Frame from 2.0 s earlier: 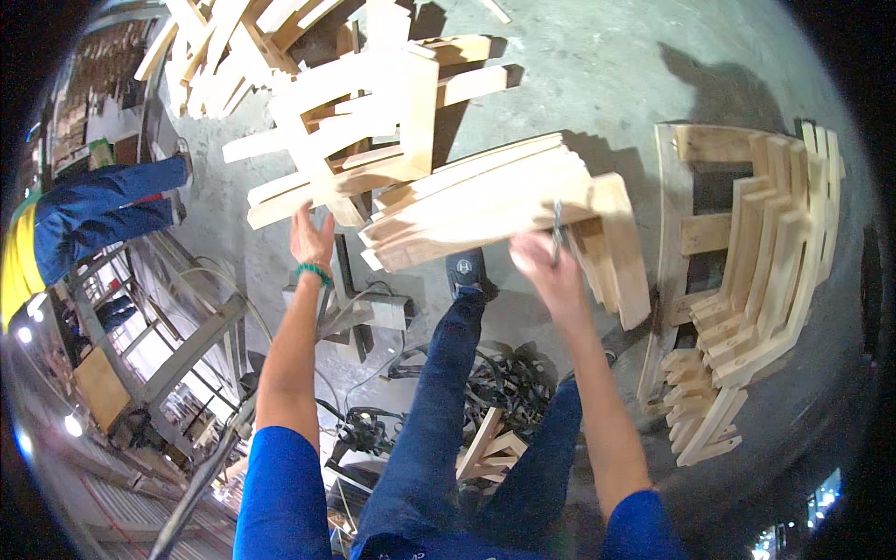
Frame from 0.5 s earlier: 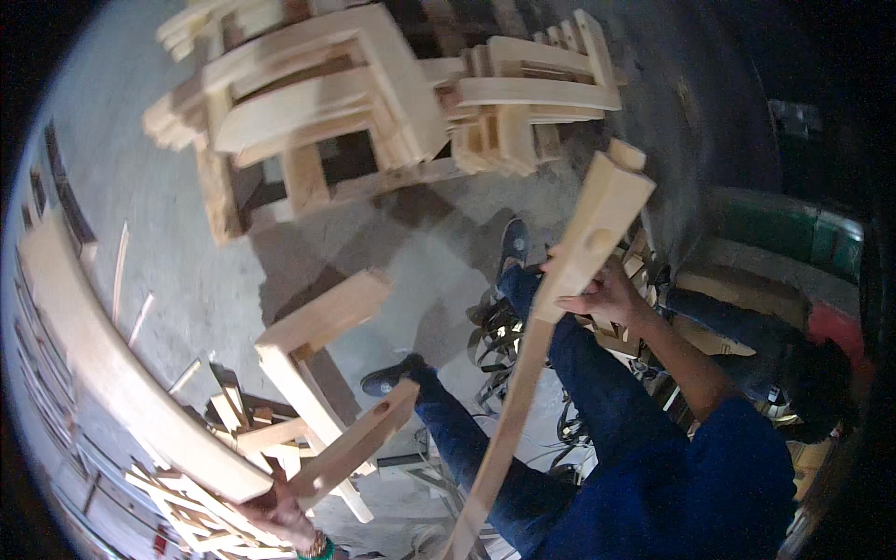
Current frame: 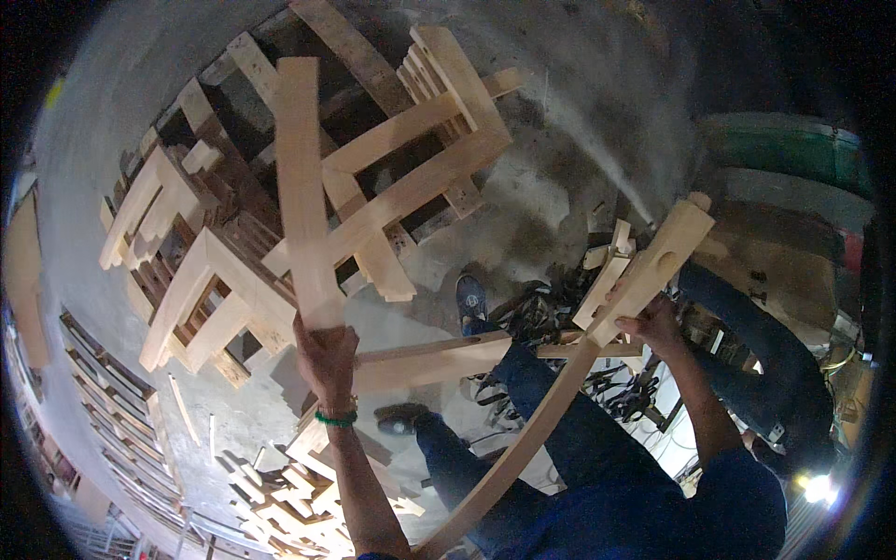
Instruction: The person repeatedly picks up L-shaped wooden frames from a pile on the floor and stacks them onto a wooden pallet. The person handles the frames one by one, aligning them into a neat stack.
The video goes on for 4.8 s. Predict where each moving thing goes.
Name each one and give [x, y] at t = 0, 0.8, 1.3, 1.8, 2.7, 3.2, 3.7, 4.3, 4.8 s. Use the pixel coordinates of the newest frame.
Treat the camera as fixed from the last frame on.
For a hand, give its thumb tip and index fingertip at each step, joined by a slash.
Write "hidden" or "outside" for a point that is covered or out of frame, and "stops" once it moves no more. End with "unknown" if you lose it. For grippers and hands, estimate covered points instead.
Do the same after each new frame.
L-shaped wooden frame: [311, 266] [402, 141] [384, 149] [383, 137] stops
L-shaped wooden frame: [567, 385] [557, 403] [523, 323] [461, 174] [423, 176] stops
L-shaped wooden frame: hidden hidden hidden hidden hidden hidden [363, 526] [360, 524] [340, 559]
L-shaped wooden frame: hidden hidden hidden hidden hidden hidden [331, 512] [334, 514] [298, 554]
small thin metal knife: hidden hidden hidden hidden hidden [400, 367] [324, 490] hidden hidden
left hand: [349, 335]/[307, 311] [373, 163]/[371, 118] [359, 174]/[324, 142] [334, 288]/[348, 277] [370, 300]/[365, 305] [406, 493]/[409, 492] [398, 514]/[403, 515] [366, 509]/[371, 516] outside
right hand: [614, 327]/[619, 287] [619, 352]/[629, 326] [574, 217]/[583, 198] [481, 89]/[506, 73] [534, 119]/[544, 110] [423, 393]/[423, 378] [338, 497]/[326, 486] [344, 498]/[329, 489] [313, 540]/[290, 530]

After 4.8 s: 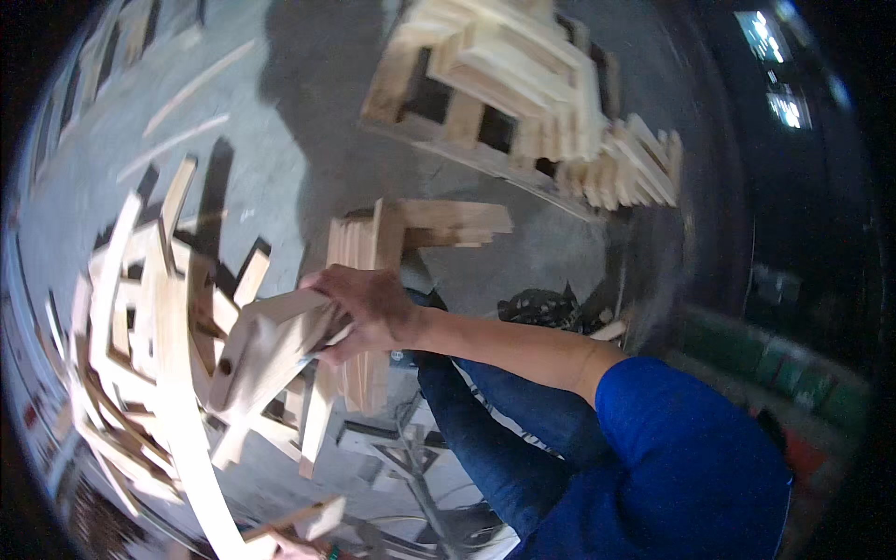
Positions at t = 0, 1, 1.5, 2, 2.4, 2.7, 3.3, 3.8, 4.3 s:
L-shaped wooden frame: [196, 462] [558, 92] [650, 140] [636, 137] [636, 137] [636, 137] [636, 137] [636, 137] hidden
L-shaped wooden frame: [266, 357] [652, 285] [668, 311] [672, 274] [702, 191] [679, 172] [671, 175] [670, 162] [670, 162]
left hand: [266, 509]/[274, 514] [561, 200]/[534, 213] [647, 150]/[632, 135] [657, 146]/[633, 125] [661, 136]/[649, 146] [638, 139]/[618, 143] [633, 146]/[616, 135] [629, 170]/[602, 159] [476, 385]/[461, 388]
right hand: [325, 350]/[309, 286] [689, 298]/[685, 304] [703, 324]/[703, 332] [697, 264]/[690, 268] [701, 177]/[692, 184] [688, 173]/[690, 172] [683, 176]/[687, 174] [694, 172]/[693, 168] [629, 231]/[619, 227]

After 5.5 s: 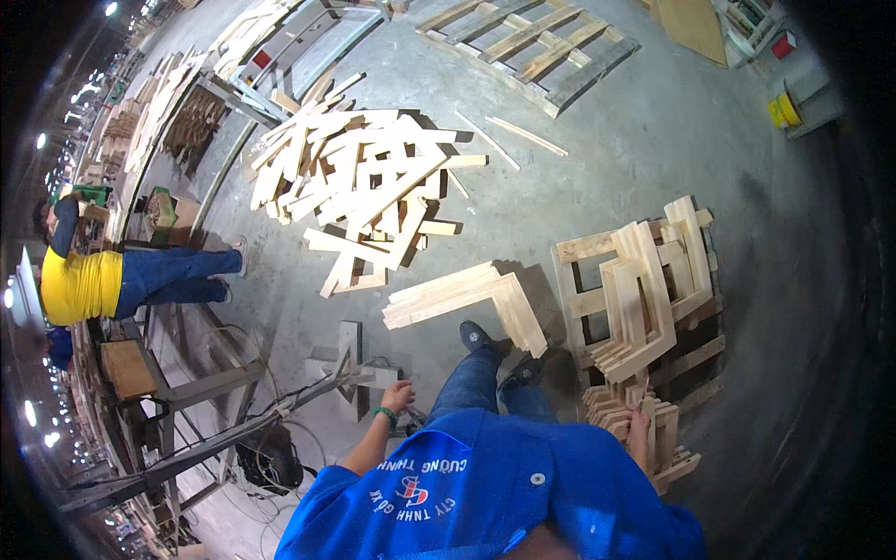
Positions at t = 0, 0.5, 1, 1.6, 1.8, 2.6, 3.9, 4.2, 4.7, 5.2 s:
L-shaped wooden frame: hidden hidden hidden [397, 158] [397, 158] [380, 163] [538, 148] [661, 189] [722, 205] [746, 182]
L-shaped wooden frame: hidden hidden hidden [387, 118] [387, 118] [364, 121] [462, 120] [534, 132] [612, 158] [681, 197]
small thin metal knife: hidden hidden hidden hidden [569, 93] hidden [436, 80] [497, 88] hidden hidden
left hand: [414, 380]/[415, 377] [382, 362]/[385, 360] [378, 303]/[377, 303] [460, 248]/[459, 252] [475, 224]/[474, 230] [410, 181]/[402, 173] [561, 124]/[572, 142] [643, 153]/[657, 159] [694, 169]/[702, 172] [722, 152]/[727, 151]
right hand: [634, 403]/[627, 403] [621, 395]/[619, 397] [607, 231]/[607, 235] [620, 127]/[620, 131] [576, 101]/[580, 105] [406, 140]/[399, 126] [447, 76]/[457, 74] [510, 86]/[512, 82] [598, 104]/[590, 102] [668, 139]/[653, 139]

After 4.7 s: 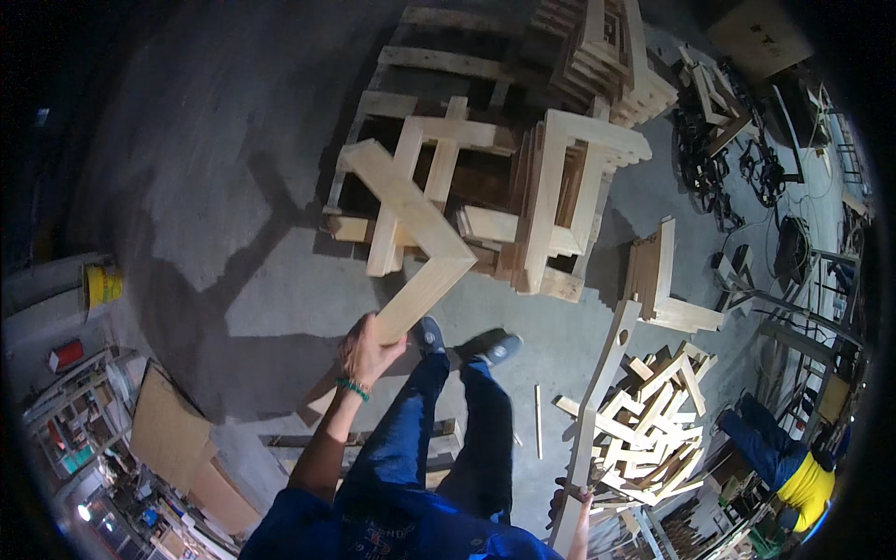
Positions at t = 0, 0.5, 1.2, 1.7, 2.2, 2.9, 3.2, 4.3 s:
L-shaped wooden frame: [437, 273] [274, 267] [313, 104] [395, 57] [429, 32] [433, 31] [459, 54] [512, 57]
L-shaped wooden frame: [588, 413] [528, 328] [385, 257] [382, 156] [375, 142] [350, 41] [306, 84] [358, 43]
small thin metal knife: hidden hidden [381, 349] [334, 236] [317, 192] [324, 84] [351, 82] [446, 83]
left hand: [403, 337]/[379, 324] [287, 326]/[269, 322] [306, 158]/[296, 149] [383, 99]/[373, 90] [433, 68]/[428, 59] [305, 56]/[319, 32] [244, 84]/[242, 74] [284, 83]/[281, 87]
right hand: [591, 489]/[560, 481] [527, 437]/[512, 426] [343, 355]/[354, 344] [301, 220]/[329, 224] [291, 175]/[313, 188] [331, 88]/[359, 84] [426, 95]/[446, 102] [443, 96]/[448, 97]

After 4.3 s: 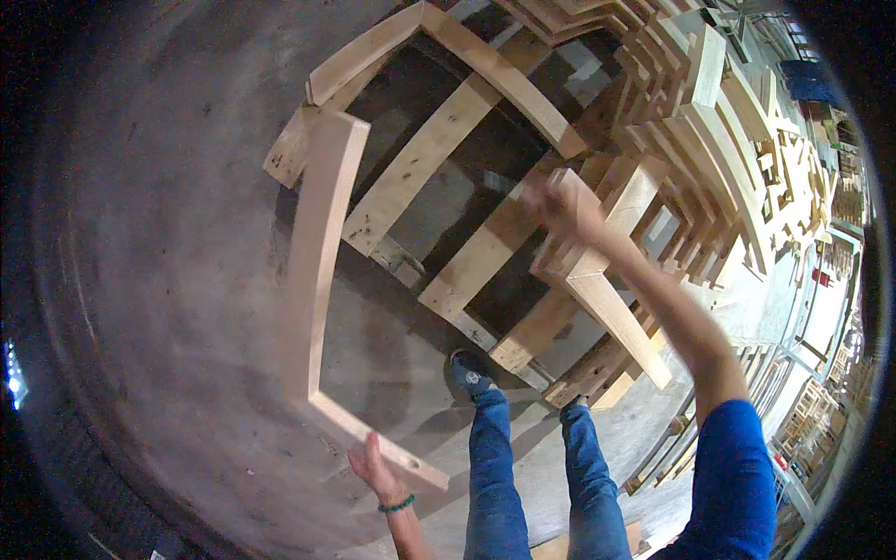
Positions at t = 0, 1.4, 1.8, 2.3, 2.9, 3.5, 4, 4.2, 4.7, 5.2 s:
L-shaped wooden frame: [311, 287] [415, 90] [456, 103] [473, 105] stops
L-shaped wooden frame: hidden hidden hidden hidden [755, 193] [755, 193] [755, 193] [755, 193] [752, 203] [757, 171]
small thin metal knife: [507, 186] [566, 421] [582, 422] [605, 387] [695, 464] [751, 395] [784, 262] [786, 219] [811, 217] hidden
left hand: [372, 439]/[362, 434] [486, 125]/[492, 81] [540, 123]/[529, 83] [505, 304]/[489, 258] [622, 505]/[616, 505] [738, 403]/[731, 402] [789, 259]/[785, 261] [790, 225]/[786, 227] [805, 227]/[797, 206] [820, 202]/[805, 197]
right hand: [538, 206]/[541, 199] [568, 432]/[558, 426] [578, 430]/[569, 420] [606, 409]/[591, 406] [689, 464]/[688, 464] [748, 397]/[744, 400] [785, 243]/[779, 246] [785, 210]/[780, 215] [811, 212]/[808, 214] [766, 149]/[770, 146]

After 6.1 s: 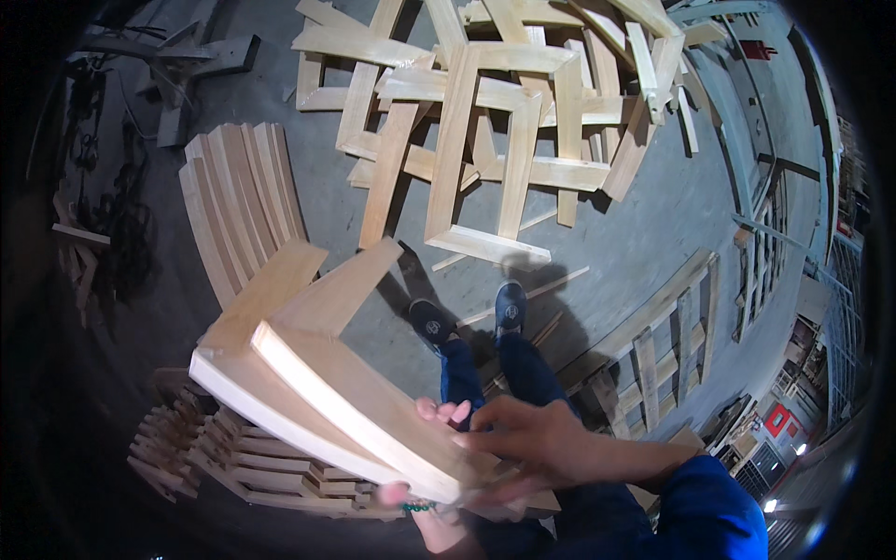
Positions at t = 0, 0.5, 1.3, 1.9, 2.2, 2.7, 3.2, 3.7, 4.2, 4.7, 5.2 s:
L-shaped wooden frame: [266, 399] [322, 421] [493, 458] [548, 517] [536, 540] outside outside outside outside outside [264, 557]
L-shaped wooden frame: [336, 385] [370, 395] outside hidden hidden hidden hidden hidden outside outside outside
L-shaped wooden frame: [445, 182] [441, 208] [519, 396] outside outside outside outside outside [276, 520] [271, 497] [241, 505]
small thin metal knife: hidden [456, 239] [591, 412] outside outside outside hidden hidden hidden hidden [250, 509]
left hand: [406, 477]/[414, 403] [391, 474]/[402, 418] [494, 547]/[482, 524] outside outside outside outside outside outside outside outside
right hand: [485, 482]/[471, 432] [458, 253]/[469, 239] [589, 430]/[576, 397] outside outside outside outside outside [270, 525]/[282, 517] [290, 500]/[284, 493] [261, 515]/[256, 512]

